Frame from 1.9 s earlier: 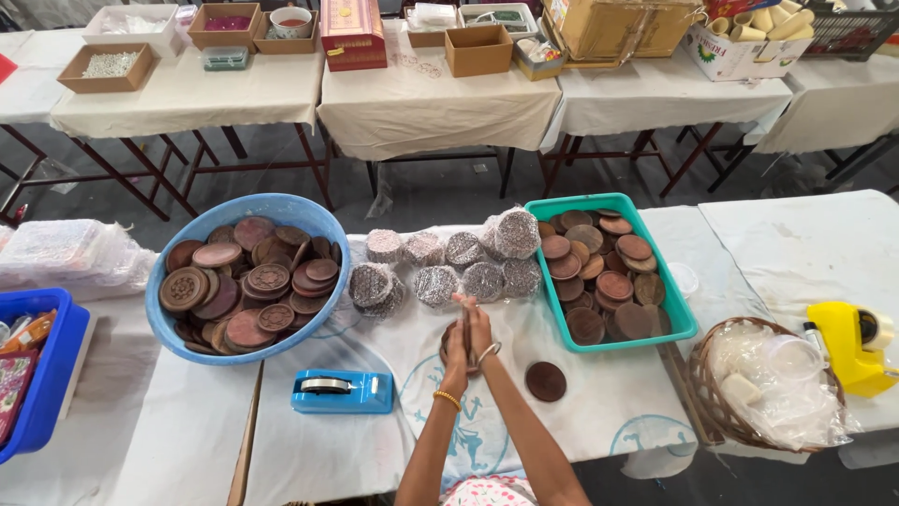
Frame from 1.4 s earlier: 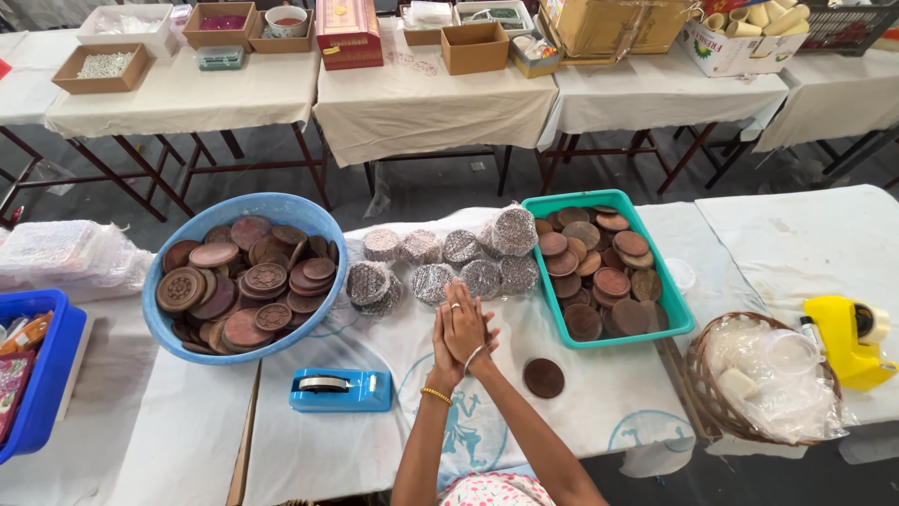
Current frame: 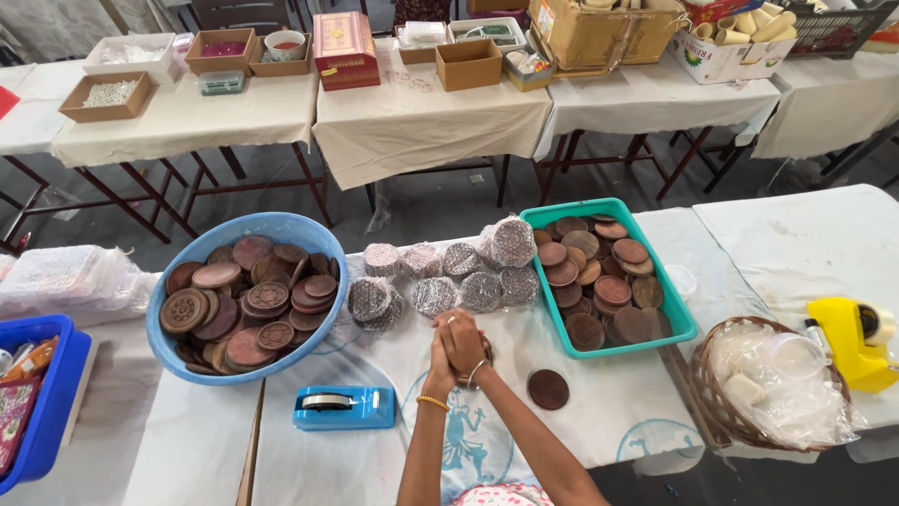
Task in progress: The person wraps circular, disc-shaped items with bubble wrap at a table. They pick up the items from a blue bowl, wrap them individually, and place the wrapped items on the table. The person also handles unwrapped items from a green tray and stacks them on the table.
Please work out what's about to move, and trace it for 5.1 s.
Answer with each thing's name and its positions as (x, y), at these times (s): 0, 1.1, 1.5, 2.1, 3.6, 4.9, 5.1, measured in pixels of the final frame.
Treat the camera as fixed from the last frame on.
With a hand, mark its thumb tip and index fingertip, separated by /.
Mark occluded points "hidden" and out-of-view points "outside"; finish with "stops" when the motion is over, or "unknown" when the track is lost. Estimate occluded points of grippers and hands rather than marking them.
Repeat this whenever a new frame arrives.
plain reddish-brown wooden coaster: (449, 342) (462, 351) (468, 369) (468, 369) (468, 369) hidden hidden
plain pinkish-brown wooden coaster: (249, 347) (249, 347) (249, 347) (249, 347) (355, 312) (488, 345) (480, 345)
small beige wiping cloth: hidden (483, 347) (497, 372) (509, 370) (501, 370) (492, 365) (481, 363)
left hand: (437, 320)/(468, 316) (438, 326)/(461, 330) (432, 349)/(430, 347) (344, 334)/(335, 327) (341, 326)/(339, 324) (478, 351)/(475, 338) (474, 351)/(473, 337)
right hand: (444, 320)/(439, 315) (475, 333)/(475, 338) (485, 359)/(492, 359) (516, 331)/(491, 339) (500, 358)/(500, 333) (506, 330)/(512, 320) (488, 327)/(495, 305)

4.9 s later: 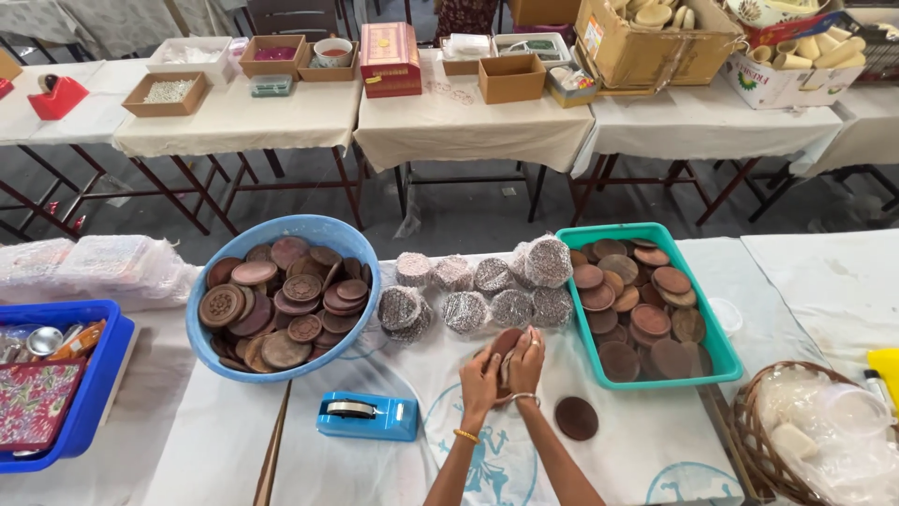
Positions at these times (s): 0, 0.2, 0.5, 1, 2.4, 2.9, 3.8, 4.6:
plain pinkish-brown wooden coaster: (504, 347) (497, 346) (496, 341) (468, 360) (484, 368) (471, 345) (479, 362) (462, 345)
left hand: (495, 351)/(492, 339) (490, 352)/(490, 338) (484, 349)/(487, 338) (447, 342)/(479, 332) (466, 341)/(492, 338) (440, 332)/(476, 318) (456, 342)/(489, 334) (441, 332)/(472, 314)
right hand: (523, 333)/(529, 324) (506, 328)/(514, 308) (500, 338)/(512, 313) (465, 348)/(472, 326) (490, 347)/(485, 336) (482, 334)/(483, 312) (491, 331)/(485, 325) (464, 345)/(477, 319)

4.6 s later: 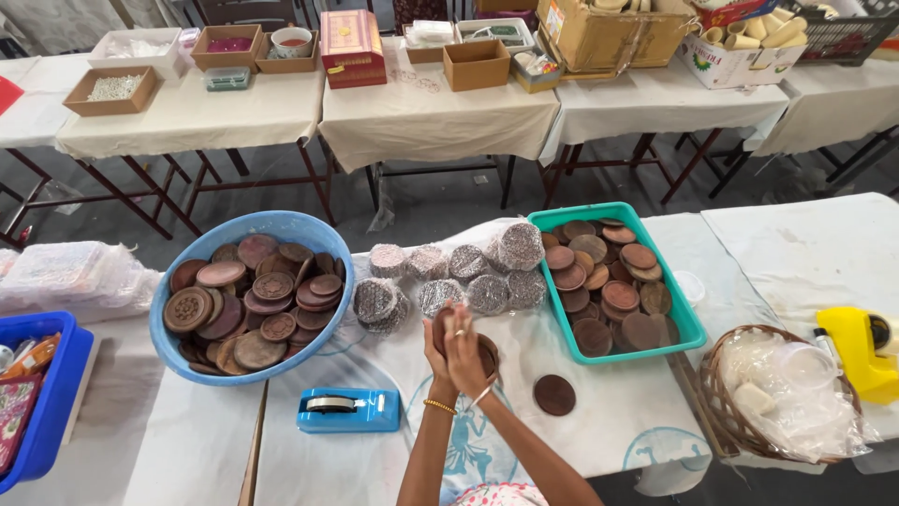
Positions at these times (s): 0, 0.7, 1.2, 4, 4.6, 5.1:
plain pinkish-brown wooden coaster: (444, 332) (453, 353) (483, 360) (483, 373) stops
carved flower-pattern wooden coaster: (188, 309) (188, 309) (188, 309) (229, 298) (507, 339) (471, 342)
small beige wiping cloth: hidden (467, 321) (501, 372) hidden (455, 331) (463, 315)
left hand: (422, 320)/(453, 301) (436, 329)/(460, 323) (413, 343)/(413, 335) (241, 315)/(221, 310) (452, 333)/(474, 316) (431, 336)/(476, 316)
right hand: (447, 332)/(458, 306) (457, 332)/(459, 319) (486, 357)/(493, 363) unknown

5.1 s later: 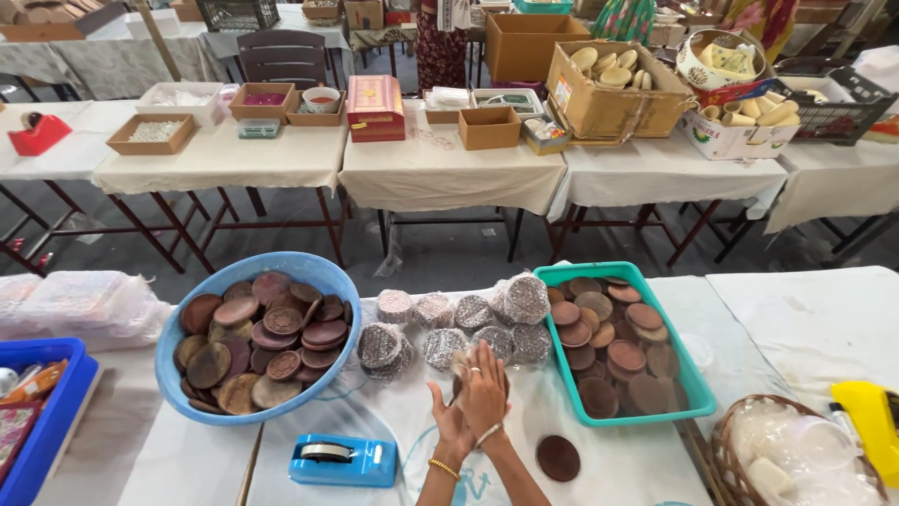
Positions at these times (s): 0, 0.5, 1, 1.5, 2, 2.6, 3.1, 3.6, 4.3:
carved flower-pattern wooden coaster: (466, 389) (471, 397) (468, 398) (467, 404) (484, 395) (474, 408) (462, 377) (471, 379) (453, 364)
small beige wiping cloth: (462, 363) (488, 370) (479, 367) hidden hidden (480, 400) (486, 368) (455, 374) (467, 367)
left hand: (429, 381)/(475, 364) (433, 391)/(472, 373) (431, 389)/(471, 375) (440, 385)/(483, 379) (435, 386)/(473, 375) (457, 381)/(466, 379) (453, 356)/(475, 349) (447, 366)/(487, 348) (433, 355)/(459, 339)
right hand: (461, 371)/(472, 346) (484, 379)/(487, 357) (475, 373)/(477, 355) (468, 366)/(460, 361) (453, 395)/(456, 371) (491, 356)/(471, 367) (480, 357)/(504, 341) (457, 362)/(467, 335) (466, 361)/(472, 341)

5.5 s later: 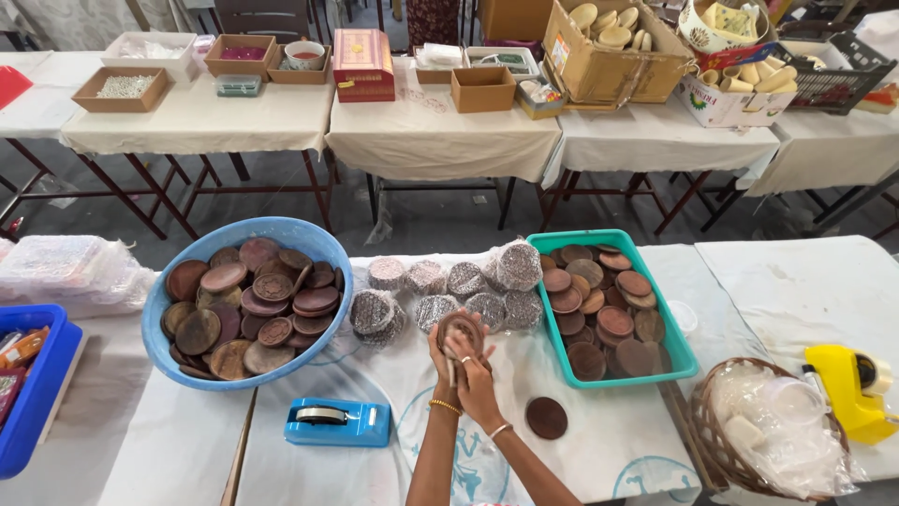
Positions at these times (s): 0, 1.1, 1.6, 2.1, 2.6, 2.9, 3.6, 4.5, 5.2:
carved flower-pattern wooden coaster: (459, 336) (449, 332) (476, 344) (452, 343) (455, 350) (460, 378) (485, 388) (466, 362) (465, 368)
small beige wiping cloth: (458, 347) (458, 338) (446, 362) (462, 357) (473, 360) (484, 372) (502, 394) (483, 377) (488, 375)
left hand: (435, 325)/(465, 309) (427, 322)/(460, 305) (436, 327)/(473, 316) (426, 330)/(454, 315) (421, 340)/(454, 323) (445, 350)/(477, 343) (420, 380)/(421, 374) (475, 397)/(465, 360) (491, 408)/(467, 353)
right hand: (460, 361)/(451, 335) (463, 341)/(457, 322) (452, 352)/(438, 330) (471, 355)/(465, 331) (478, 355)/(471, 333) (464, 360)/(454, 339) (500, 387)/(506, 384) (483, 378)/(481, 364) (485, 381)/(479, 371)

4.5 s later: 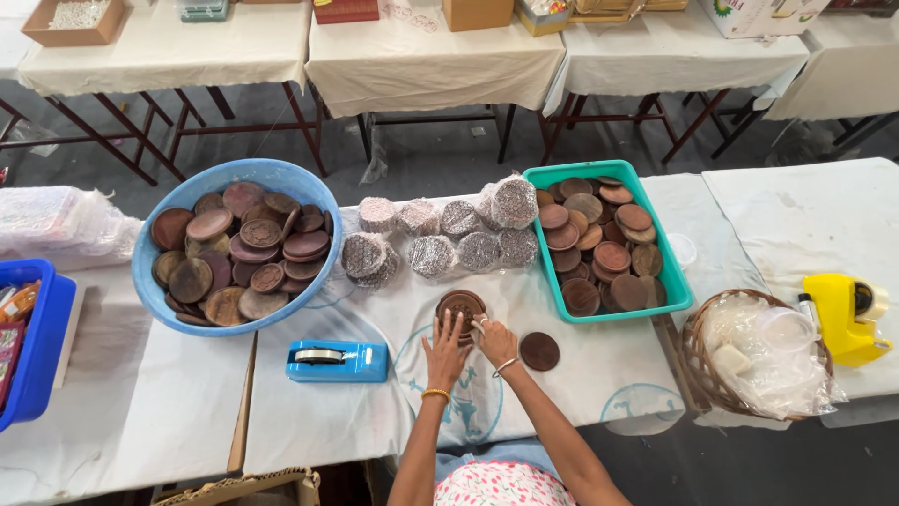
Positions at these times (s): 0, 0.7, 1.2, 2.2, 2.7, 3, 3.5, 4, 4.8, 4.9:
carved flower-pattern wooden coaster: (461, 313) (460, 320) (464, 326) (464, 326) (464, 327) (465, 324) (464, 326) (283, 314) (251, 311) (251, 311)
small beige wiping cloth: (478, 327) (483, 325) (493, 328) (490, 342) (490, 343) (489, 343) (491, 338) (490, 388) (497, 394) (502, 393)
left hand: (470, 348)/(459, 312) (486, 358)/(461, 305) (475, 347)/(451, 312) (476, 344)/(442, 311) (476, 343)/(443, 310) (477, 341)/(443, 309) (461, 320)/(440, 307) (284, 310)/(253, 310) (320, 281)/(303, 258) (314, 279)/(301, 257)
right hand: (478, 329)/(475, 316) (481, 331)/(474, 322) (477, 327)/(489, 329) (481, 323)/(488, 341) (477, 325)/(493, 337) (477, 325)/(493, 329) (477, 324)/(486, 328) (481, 366)/(481, 374) (489, 376)/(490, 379) (494, 379)/(496, 379)

